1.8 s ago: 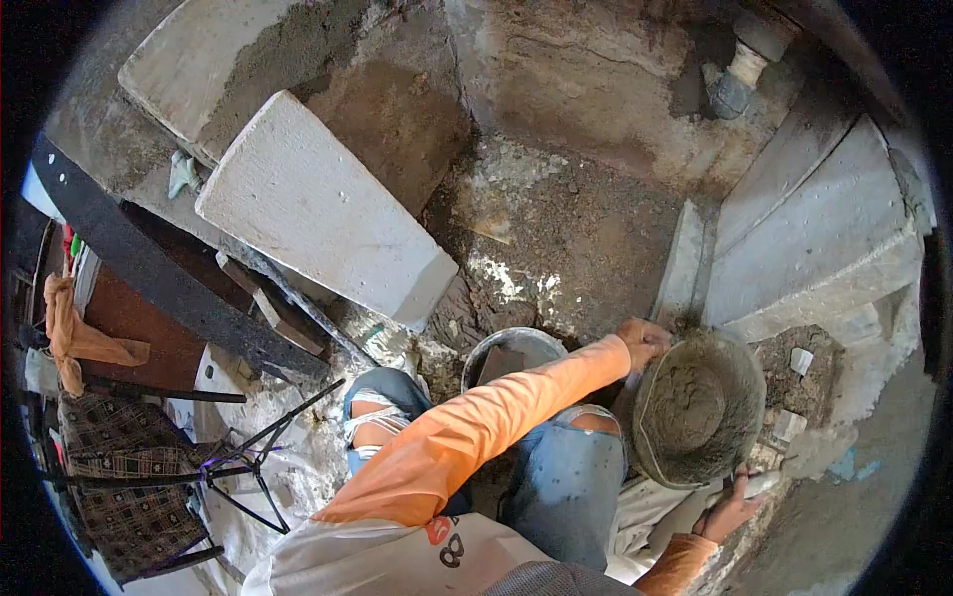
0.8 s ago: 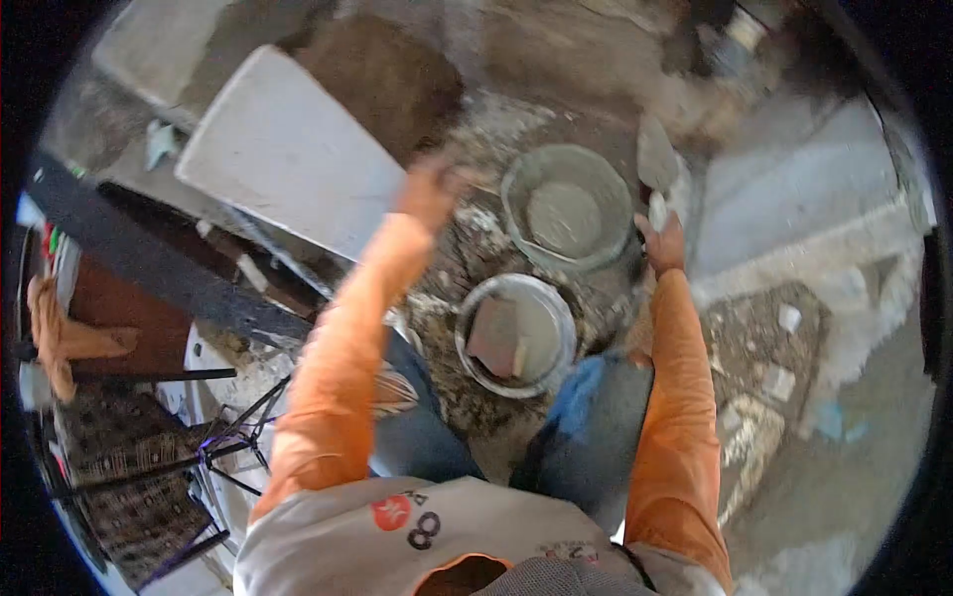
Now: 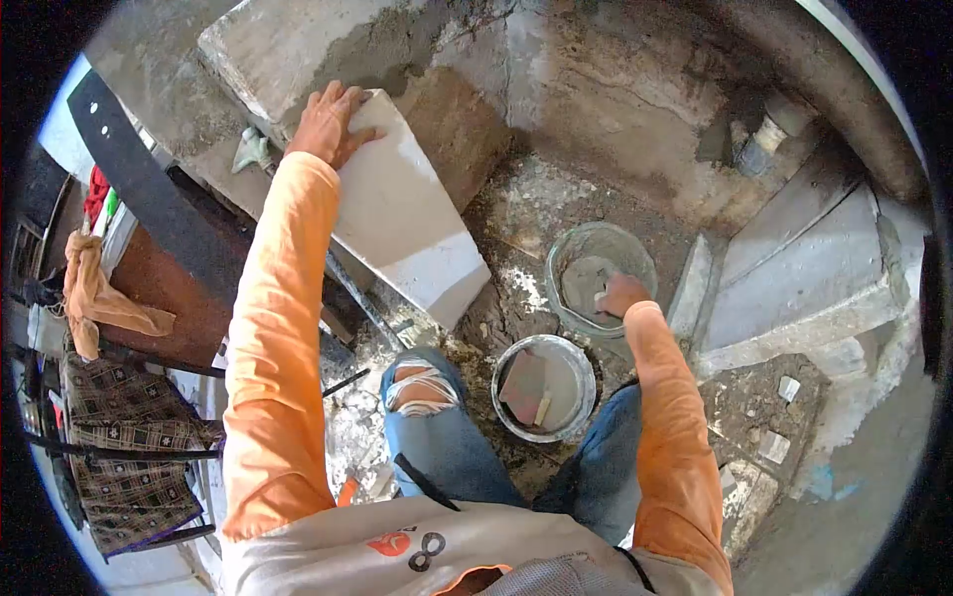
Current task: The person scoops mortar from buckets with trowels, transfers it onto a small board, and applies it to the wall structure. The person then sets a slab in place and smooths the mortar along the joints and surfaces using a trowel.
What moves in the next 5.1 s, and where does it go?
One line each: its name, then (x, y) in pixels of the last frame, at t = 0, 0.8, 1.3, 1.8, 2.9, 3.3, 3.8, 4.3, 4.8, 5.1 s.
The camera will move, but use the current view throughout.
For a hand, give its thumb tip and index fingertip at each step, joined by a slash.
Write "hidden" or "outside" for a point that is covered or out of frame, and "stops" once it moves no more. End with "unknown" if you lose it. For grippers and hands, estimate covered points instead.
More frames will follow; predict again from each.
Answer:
pointed trowel with pale handle: (599, 291) (610, 305) (646, 278) (690, 163) (603, 288) (606, 298) (625, 272) (644, 109) (506, 14) (559, 190)
right hand: (605, 297)/(610, 292) (625, 325)/(616, 329) (648, 297)/(637, 290) (652, 146)/(661, 153) (611, 291)/(614, 294) (618, 311)/(621, 317) (631, 296)/(620, 293) (621, 132)/(624, 121) (496, 37)/(520, 34) (538, 234)/(551, 231)

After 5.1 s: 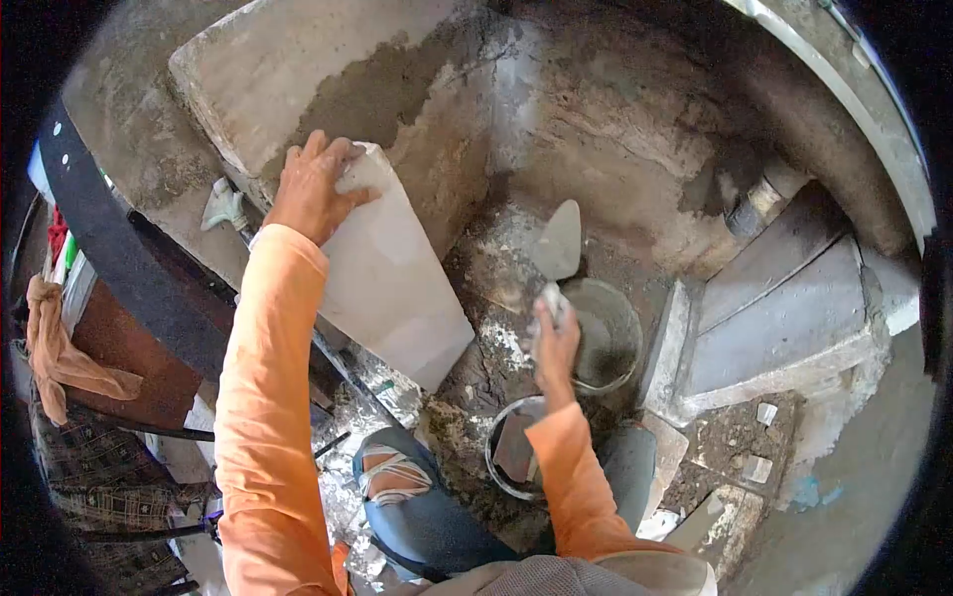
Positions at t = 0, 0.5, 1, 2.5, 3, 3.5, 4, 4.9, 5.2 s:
pointed trowel with pale handle: (557, 256) (601, 353) (601, 359) (541, 242) (586, 345) (603, 367) (664, 291) (500, 261) (572, 330)
right hand: (537, 304)/(547, 298) (611, 366)/(612, 364) (623, 372)/(617, 373) (527, 287)/(537, 277) (595, 366)/(596, 359) (633, 387)/(625, 387) (658, 323)/(655, 313) (483, 302)/(492, 293) (579, 379)/(588, 366)

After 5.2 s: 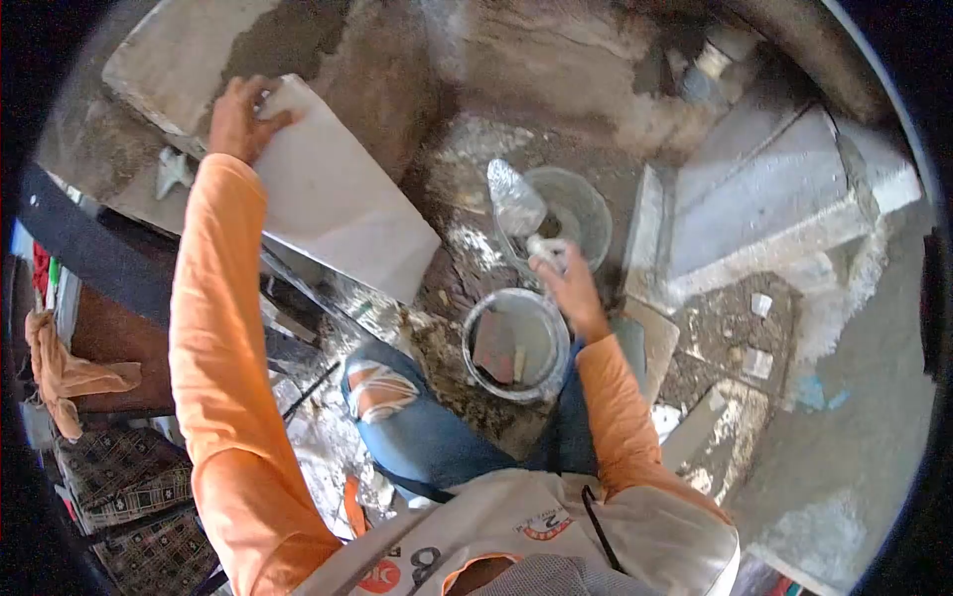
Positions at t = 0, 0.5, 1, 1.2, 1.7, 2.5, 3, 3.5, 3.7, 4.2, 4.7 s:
pointed trowel with pale handle: (523, 212) (558, 236) (566, 250) (575, 245) (626, 223) (628, 241) (735, 197) (773, 193) (716, 218) (569, 241) (578, 237)
left hand: (293, 115)/(277, 85) (277, 110)/(258, 83) (278, 110)/(262, 84) (278, 109)/(255, 82) (284, 105)/(272, 81) (283, 105)/(272, 81) (285, 106)/(275, 79) (287, 111)/(276, 80) (287, 114)/(277, 75) (287, 111)/(273, 77) (322, 95)/(310, 71)
right hand: (537, 260)/(547, 248) (567, 256)/(567, 258) (592, 268)/(593, 268) (598, 278)/(599, 262) (657, 281)/(672, 255) (653, 300)/(669, 278) (769, 261)/(775, 236) (791, 249)/(807, 245) (735, 271)/(755, 254) (589, 255)/(586, 244) (599, 275)/(602, 260)

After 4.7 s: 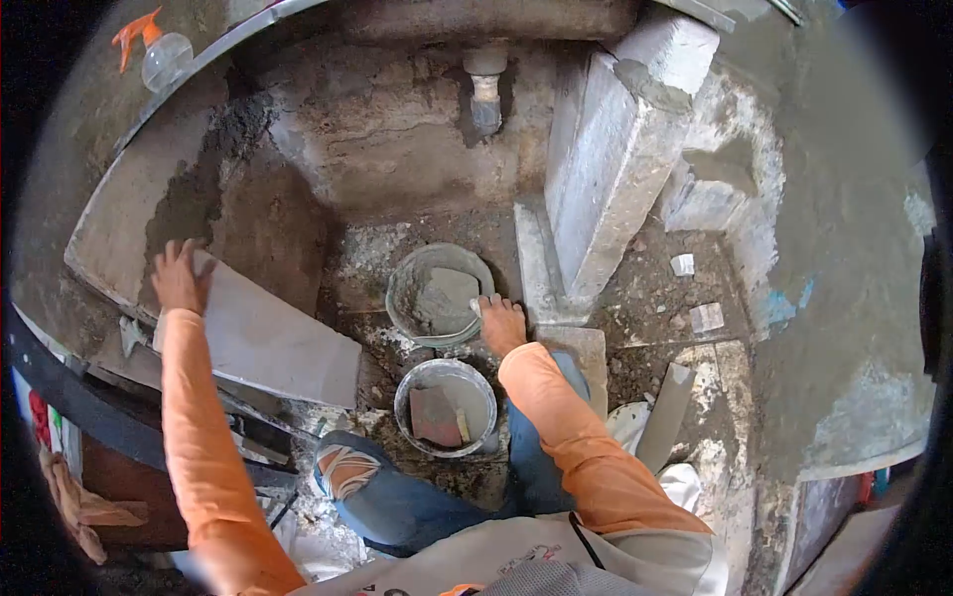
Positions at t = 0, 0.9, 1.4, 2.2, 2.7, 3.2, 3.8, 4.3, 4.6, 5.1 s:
pointed trowel with pale handle: (454, 295) (462, 300) (461, 298) (455, 294) (438, 297) (451, 314) stops
long flat plastering float: (664, 417) (664, 417) (664, 417) (664, 417) (664, 417) (664, 417) (664, 417) (671, 421) (634, 406) (634, 406)
left hand: (211, 258)/(198, 242) (468, 343)/(459, 269) (205, 253)/(214, 222) (412, 322)/(363, 246) (393, 329)/(370, 307) (377, 332)/(378, 332) (370, 315)/(363, 301) (360, 309)/(350, 298) (372, 348)/(361, 353) (373, 337)/(361, 339)
right hand: (486, 318)/(484, 305) (483, 324)/(489, 304) (479, 328)/(485, 300) (479, 314)/(483, 299) (452, 303)/(454, 305) (470, 306)/(475, 305) (469, 322)/(470, 305) (676, 445)/(676, 446) (677, 396)/(681, 389) (412, 409)/(424, 390)

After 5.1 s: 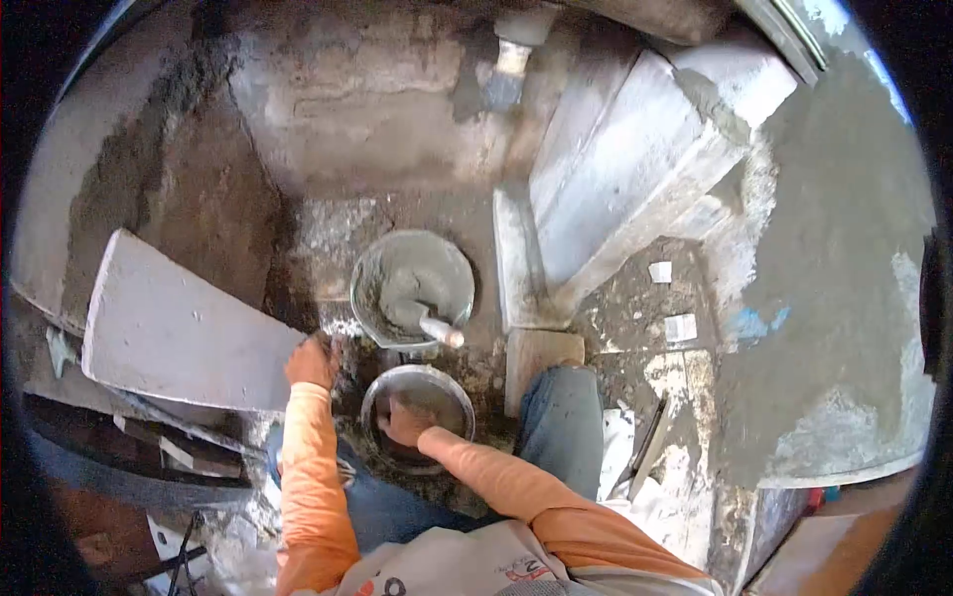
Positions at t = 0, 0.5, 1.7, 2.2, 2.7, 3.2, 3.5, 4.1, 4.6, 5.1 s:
pointed trowel with pale handle: (421, 319) (421, 319) (420, 293) (422, 312) (425, 302) (455, 269) (443, 282) (472, 264) (629, 341) (627, 390)
small red mortar board: (399, 414) (394, 389) (328, 329) (313, 306) (295, 306) (340, 307) (387, 299) (421, 276) (567, 128) (609, 80)
left hand: (337, 341)/(322, 342) (397, 372)/(386, 396) (289, 342)/(291, 338) (281, 333)/(284, 327) (276, 333)/(267, 325) (313, 322)/(307, 315) (352, 313)/(347, 301) (376, 291)/(375, 276) (512, 112)/(518, 114) (560, 41)/(570, 51)
right hand: (379, 419)/(390, 395) (396, 407)/(403, 398) (442, 290)/(447, 286) (440, 316)/(455, 298) (450, 310)/(468, 290) (497, 291)/(516, 272) (490, 308)/(506, 281) (522, 327)/(535, 298) (614, 413)/(627, 409) (624, 448)/(631, 444)

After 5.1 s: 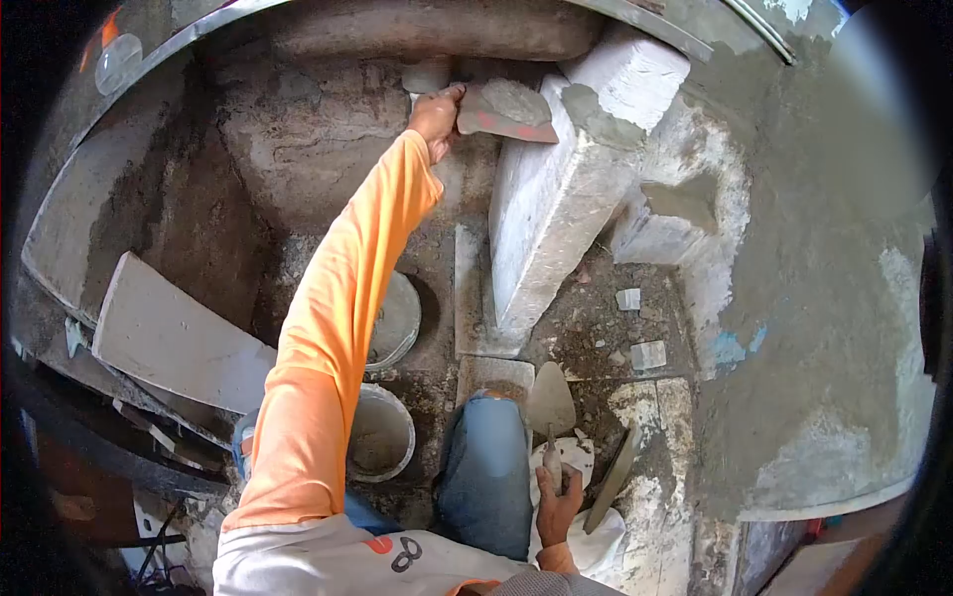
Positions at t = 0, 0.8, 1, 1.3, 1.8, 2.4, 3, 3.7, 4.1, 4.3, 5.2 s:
pointed trowel with pale handle: (551, 414) (562, 404) (575, 354) (529, 172) (489, 89) (513, 83) (496, 83) (507, 75) (513, 82) (484, 90) (492, 82)
small red mortar board: (506, 112) (512, 93) (513, 94) (519, 92) (509, 86) (514, 87) (516, 88) (519, 84) (524, 87) (513, 90) (515, 92)
left hand: (458, 83)/(471, 91) (459, 71)/(474, 73) (460, 76)/(474, 74) (466, 76)/(478, 71) (471, 69)/(483, 62) (474, 72)/(485, 64) (477, 74)/(484, 65) (479, 64)/(489, 62) (476, 66)/(488, 63) (472, 75)/(486, 72) (474, 80)/(485, 75)
right hand: (543, 472)/(555, 469) (549, 465)/(561, 457) (555, 441)/(575, 424) (534, 312)/(548, 264) (495, 185)/(503, 140) (509, 161)/(518, 129) (498, 186)/(498, 140) (500, 138)/(511, 126) (508, 159)/(511, 124) (494, 197)/(499, 154) (490, 151)/(498, 136)

